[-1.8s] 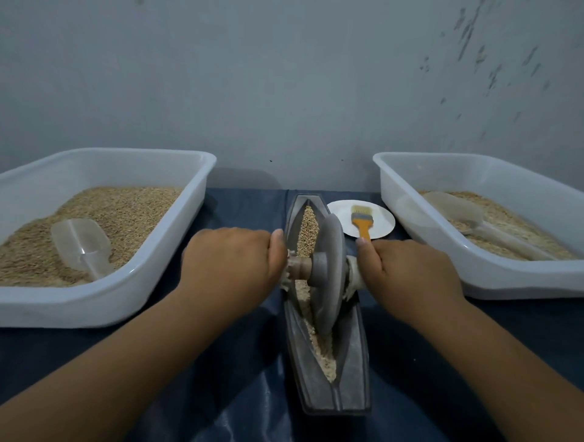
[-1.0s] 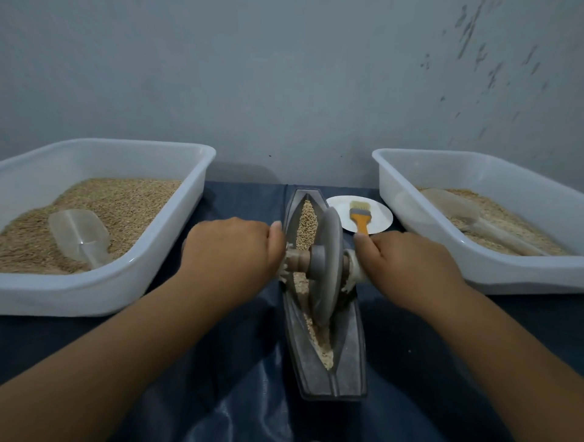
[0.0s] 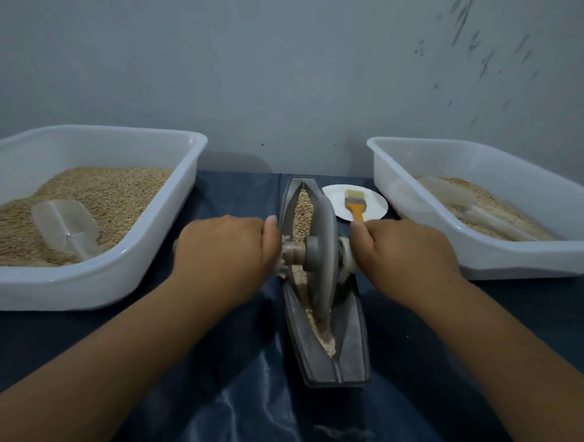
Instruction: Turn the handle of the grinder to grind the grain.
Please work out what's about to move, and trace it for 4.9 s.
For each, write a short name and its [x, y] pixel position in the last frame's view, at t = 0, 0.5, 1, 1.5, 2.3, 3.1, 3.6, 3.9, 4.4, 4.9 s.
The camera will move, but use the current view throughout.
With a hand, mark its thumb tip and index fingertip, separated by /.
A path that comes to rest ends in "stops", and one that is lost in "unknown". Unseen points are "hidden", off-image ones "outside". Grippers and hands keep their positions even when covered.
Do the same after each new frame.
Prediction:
metal grinding wheel with wooden axle handles: [322, 255] [312, 221] [319, 247] [324, 256] [321, 253] [319, 253] [317, 230] [325, 254] [319, 252] [313, 227]
left hand: [272, 214]/[251, 248] [264, 194]/[257, 193] [271, 210]/[247, 242] [275, 218]/[250, 252] [268, 216]/[249, 252] [264, 217]/[249, 252] [268, 197]/[264, 201] [277, 214]/[253, 250] [268, 213]/[251, 249] [263, 198]/[261, 200]
right hand: [358, 223]/[379, 253] [344, 185]/[350, 217] [354, 212]/[364, 240] [356, 220]/[369, 255] [355, 215]/[365, 246] [354, 214]/[364, 246] [350, 199]/[358, 229] [359, 220]/[371, 258] [357, 218]/[368, 252] [352, 194]/[352, 222]

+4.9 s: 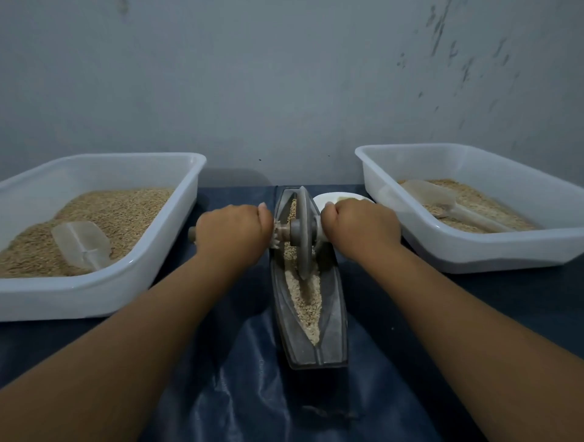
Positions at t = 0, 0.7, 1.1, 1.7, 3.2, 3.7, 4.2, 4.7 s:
metal grinding wheel with wooden axle handles: [303, 232] [305, 233] [308, 262] [314, 265] [310, 265] [308, 251] [305, 236] [309, 248]
left hand: [256, 208]/[255, 210] [255, 209]/[256, 206] [255, 231]/[240, 269] [263, 230]/[243, 267] [256, 233]/[241, 272] [259, 216]/[247, 243] [262, 203]/[253, 226] [265, 215]/[249, 248]
right hand: [336, 200]/[339, 226] [335, 201]/[336, 227] [339, 226]/[358, 260] [346, 231]/[360, 267] [339, 226]/[360, 263] [336, 215]/[347, 248] [333, 200]/[335, 224] [338, 213]/[351, 244]

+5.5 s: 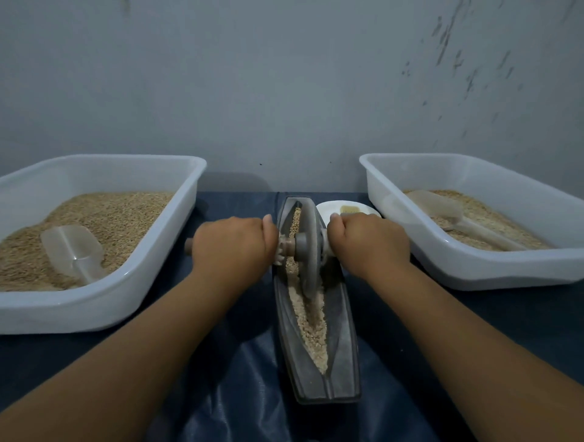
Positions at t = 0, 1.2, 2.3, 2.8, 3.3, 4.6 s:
metal grinding wheel with wooden axle handles: [309, 247] [319, 279] [311, 256] [324, 277] [309, 249] [310, 259]
left hand: [267, 214]/[252, 246] [262, 261]/[255, 261] [259, 241]/[255, 232] [260, 254]/[252, 252] [253, 235]/[257, 220] [253, 248]/[261, 219]
right hand: [340, 210]/[341, 239] [360, 237]/[367, 262] [348, 230]/[352, 248] [362, 261]/[364, 247] [341, 218]/[348, 248] [348, 234]/[362, 236]

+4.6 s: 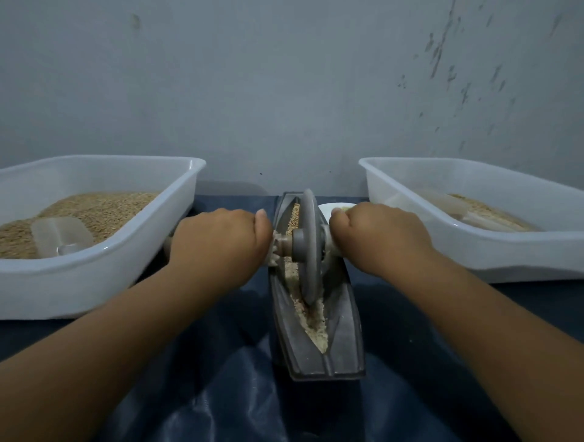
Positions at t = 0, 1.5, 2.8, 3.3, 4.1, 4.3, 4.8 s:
metal grinding wheel with wooden axle handles: [308, 246] [310, 249] [309, 243] [306, 235] [300, 217] [304, 225] [316, 256]
left hand: [249, 234]/[257, 204] [248, 246]/[261, 209] [248, 242]/[262, 212] [258, 226]/[265, 205] [257, 205]/[256, 197] [255, 225]/[262, 194] [256, 235]/[260, 232]
right hand: [348, 219]/[363, 220] [347, 233]/[350, 237] [337, 204]/[349, 228] [333, 204]/[347, 232] [327, 185]/[338, 213] [335, 195]/[343, 220] [348, 223]/[373, 249]

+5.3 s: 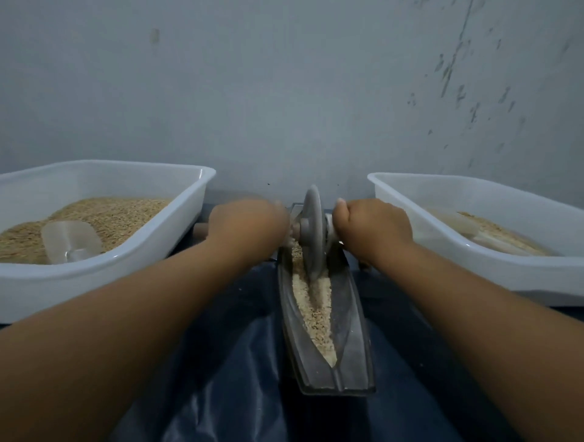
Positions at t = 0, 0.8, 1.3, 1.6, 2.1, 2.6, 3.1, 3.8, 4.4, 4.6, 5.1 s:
metal grinding wheel with wooden axle handles: [313, 231] [334, 275] [310, 220] [317, 255] [314, 245] [317, 250] [322, 257] [326, 272] [316, 236] [324, 264] [315, 240]
left hand: [263, 221]/[272, 198] [258, 255]/[272, 234] [272, 203]/[270, 191] [264, 248]/[267, 221] [256, 231]/[268, 202] [261, 244]/[277, 208] [258, 244]/[266, 218] [251, 265]/[259, 234] [254, 225]/[263, 199] [255, 256]/[271, 216] [246, 231]/[261, 196]
right hand: [340, 195]/[348, 230] [372, 240]/[391, 260] [336, 184]/[343, 215] [356, 230]/[368, 246] [345, 202]/[351, 236] [346, 223]/[363, 241] [353, 221]/[370, 259] [367, 233]/[389, 271] [352, 205]/[362, 238] [368, 228]/[380, 257] [350, 204]/[365, 239]

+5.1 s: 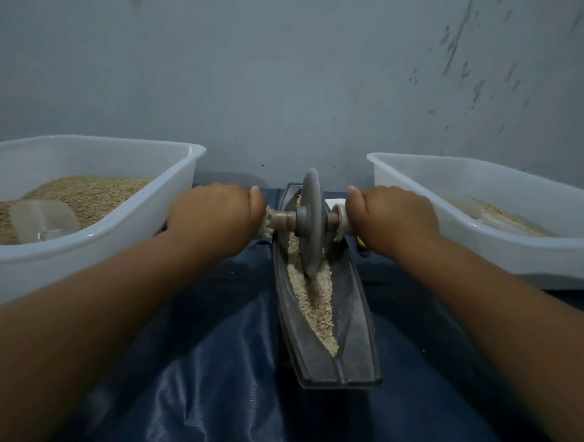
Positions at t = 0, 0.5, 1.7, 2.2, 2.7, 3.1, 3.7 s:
metal grinding wheel with wooden axle handles: [312, 221] [322, 254] [325, 251] [316, 205] [333, 254] [309, 197] [327, 254]
left hand: [239, 211]/[254, 173] [243, 240]/[218, 229] [245, 242]/[248, 199] [248, 192]/[252, 171] [245, 233]/[247, 216] [245, 185]/[253, 153] [229, 255]/[251, 198]
right hand: [350, 182]/[365, 220] [369, 210]/[392, 231] [368, 207]/[391, 241] [353, 178]/[363, 214] [372, 225]/[377, 266] [351, 162]/[361, 199] [375, 209]/[410, 253]

